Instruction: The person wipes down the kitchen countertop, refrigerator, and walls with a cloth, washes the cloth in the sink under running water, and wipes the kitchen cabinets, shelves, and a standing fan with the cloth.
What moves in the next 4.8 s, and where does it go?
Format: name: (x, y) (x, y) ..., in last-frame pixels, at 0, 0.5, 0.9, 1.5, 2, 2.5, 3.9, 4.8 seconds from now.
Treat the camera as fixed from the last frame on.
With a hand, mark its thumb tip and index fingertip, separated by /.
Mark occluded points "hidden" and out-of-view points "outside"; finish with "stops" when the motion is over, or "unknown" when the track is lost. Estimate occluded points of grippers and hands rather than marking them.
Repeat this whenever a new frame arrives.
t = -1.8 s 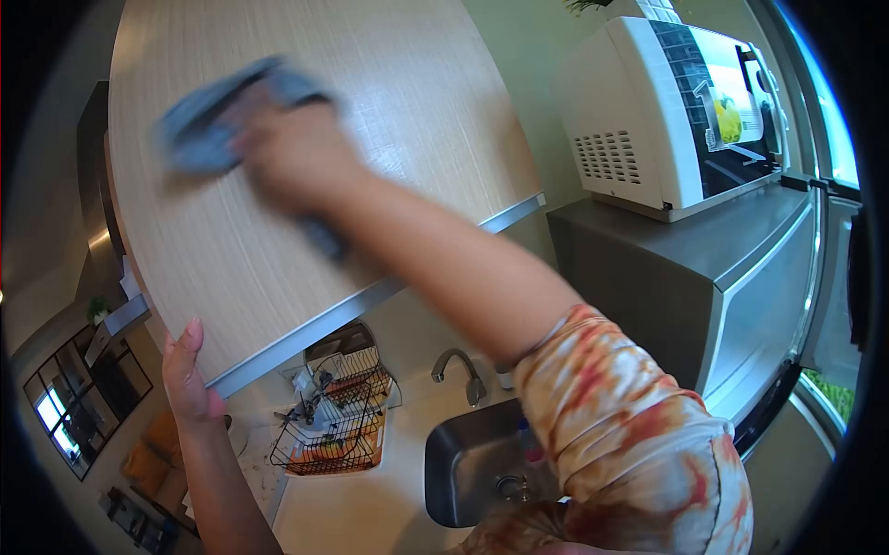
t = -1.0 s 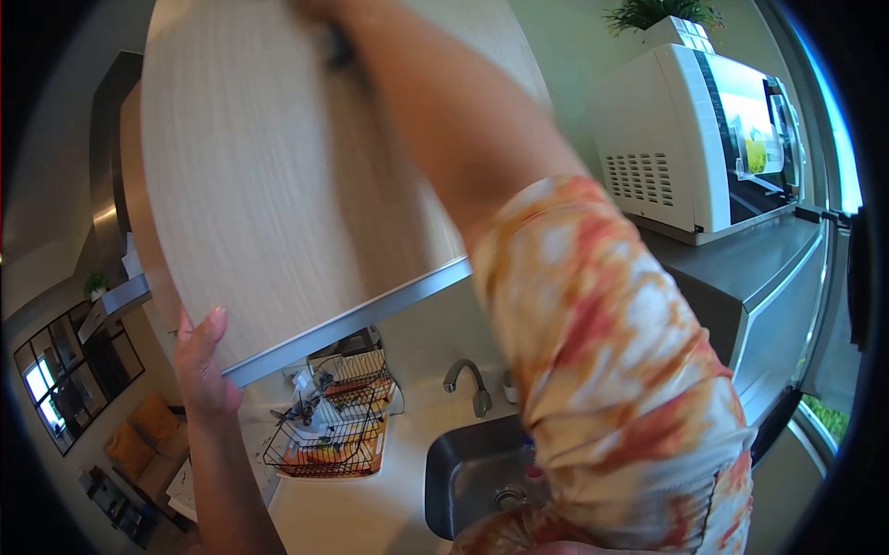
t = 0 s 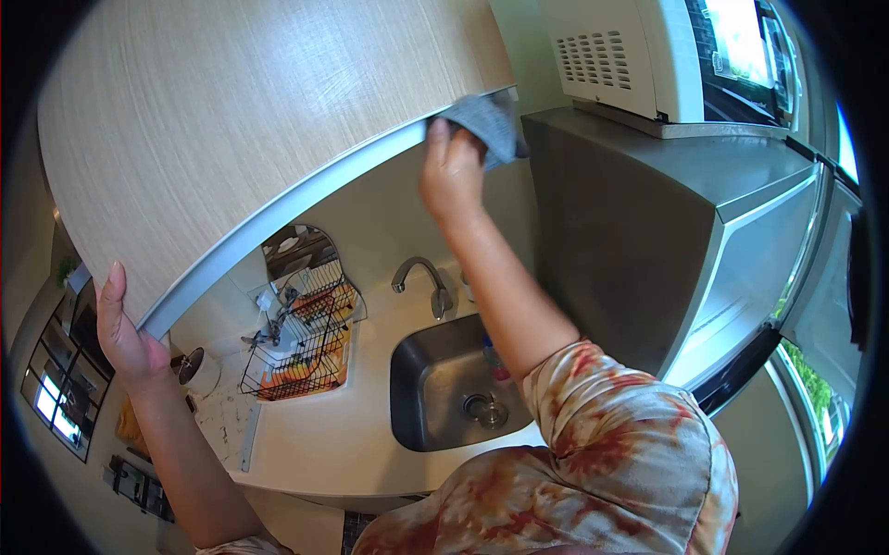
gray cleaning cloth: (486, 128) (292, 256) (203, 326) (211, 268) (177, 205) (103, 223) (231, 231) (222, 238)
light wood wall cabinet door: (257, 118) (245, 135) (193, 191) (196, 126) (199, 145) stops
left hand: (108, 265)/(116, 237) (91, 275)/(105, 239) (77, 284)/(97, 234) (162, 234)/(166, 203) (126, 264)/(109, 255) (117, 289)/(126, 275) (104, 370)/(104, 362) (167, 294)/(161, 277)
right hand: (434, 121)/(455, 105) (242, 298)/(228, 268) (205, 351)/(168, 346) (219, 277)/(194, 270) (167, 221)/(173, 193) (106, 251)/(105, 233) (234, 242)/(222, 235) (217, 253)/(220, 237)

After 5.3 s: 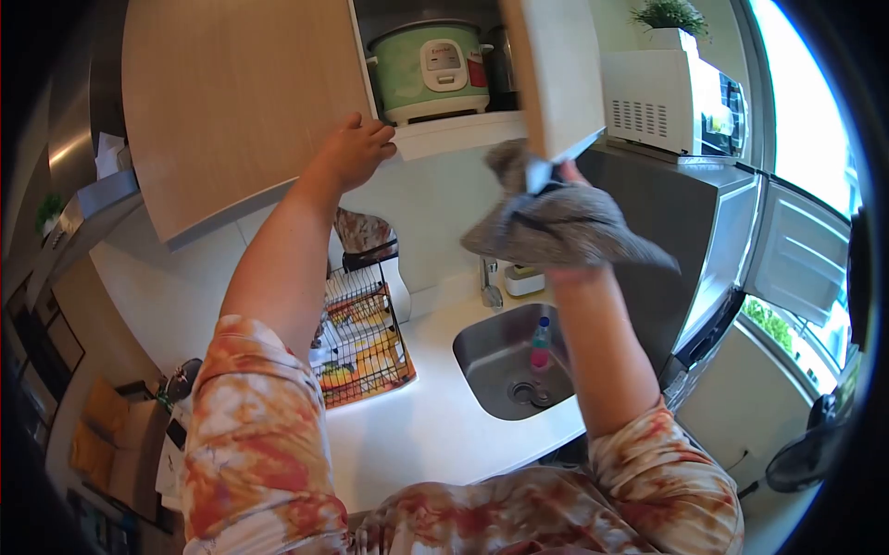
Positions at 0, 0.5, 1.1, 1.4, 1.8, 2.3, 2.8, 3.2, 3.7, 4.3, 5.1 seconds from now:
gray cleaning cloth: (563, 225) (750, 230) (574, 244) (59, 307) (127, 233) hidden (101, 225) (290, 90) (278, 172) (253, 172) (188, 200)
light wood wall cabinet door: (558, 76) (694, 101) (649, 72) stops
light wood wall cabinet door: (243, 104) (176, 58) (64, 215) (56, 249) (49, 274) (61, 245) (49, 260) (57, 254) (73, 269) (94, 201) (94, 201)
left hand: (376, 152)/(383, 148) (292, 215)/(311, 201) (31, 359)/(21, 304) unknown
right hand: (572, 157)/(542, 147) (776, 213)/(766, 181) (611, 173)/(559, 141) (41, 354)/(38, 320) (105, 237)/(105, 214) unknown

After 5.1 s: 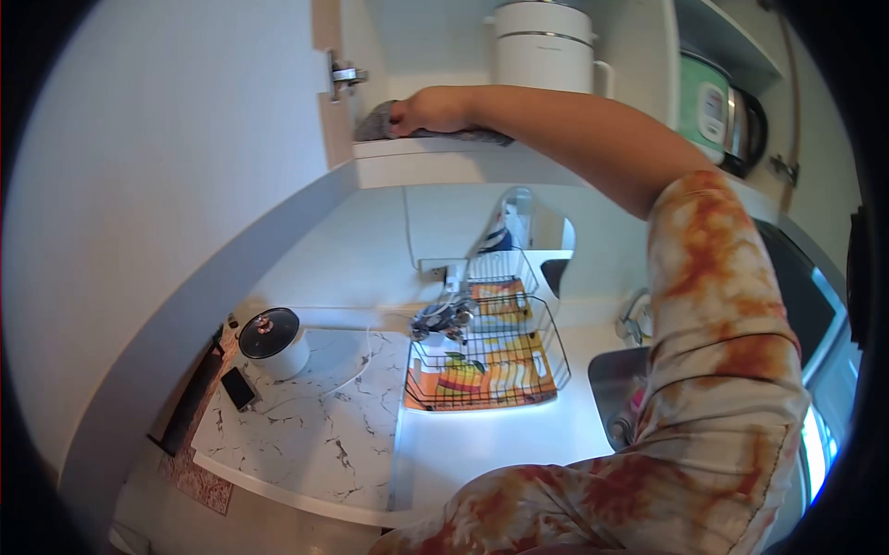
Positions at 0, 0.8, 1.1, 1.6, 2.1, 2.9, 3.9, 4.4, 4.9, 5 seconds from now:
gray cleaning cloth: (396, 125) (726, 164) (690, 160) (766, 210) (836, 240) hidden (795, 210) hidden hidden hidden
light wood wall cabinet door: (827, 166) (827, 166) (827, 166) (827, 166) (827, 166) (827, 166) (827, 166) hidden hidden (849, 260)
light wood wall cabinet door: (160, 194) (160, 194) (160, 194) (569, 144) (568, 70) (586, 130) (615, 138) (622, 127) hidden hidden
right hand: (391, 129)/(390, 131) (709, 119)/(704, 108) (692, 174)/(686, 172) (767, 182)/(762, 190) (835, 234)/(841, 226) unknown

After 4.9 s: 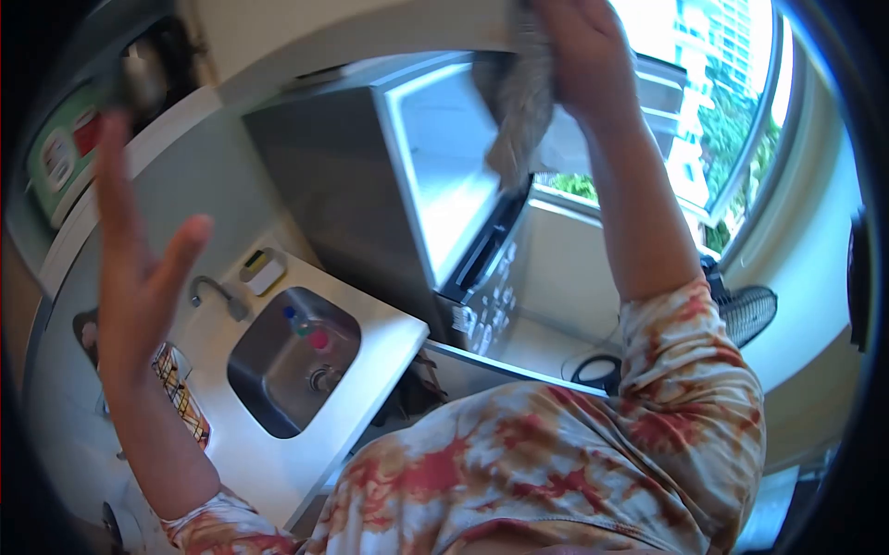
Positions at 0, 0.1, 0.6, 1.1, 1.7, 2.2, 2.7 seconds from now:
gray cleaning cloth: (520, 97) (519, 140) (588, 140) (573, 186) (559, 218) (582, 294) (611, 418)
light wood wall cabinet door: (361, 28) (239, 30) (149, 110) (149, 110) hidden hidden hidden
wood base cabinet door with metal trim: (489, 377) (489, 377) (489, 377) (489, 377) (483, 366) (510, 396) (457, 440)
right hand: outside (535, 21)/outside (615, 114)/(595, 107) (592, 161)/(576, 149) (569, 195)/(552, 189) (602, 266)/(578, 260) (611, 382)/(599, 399)

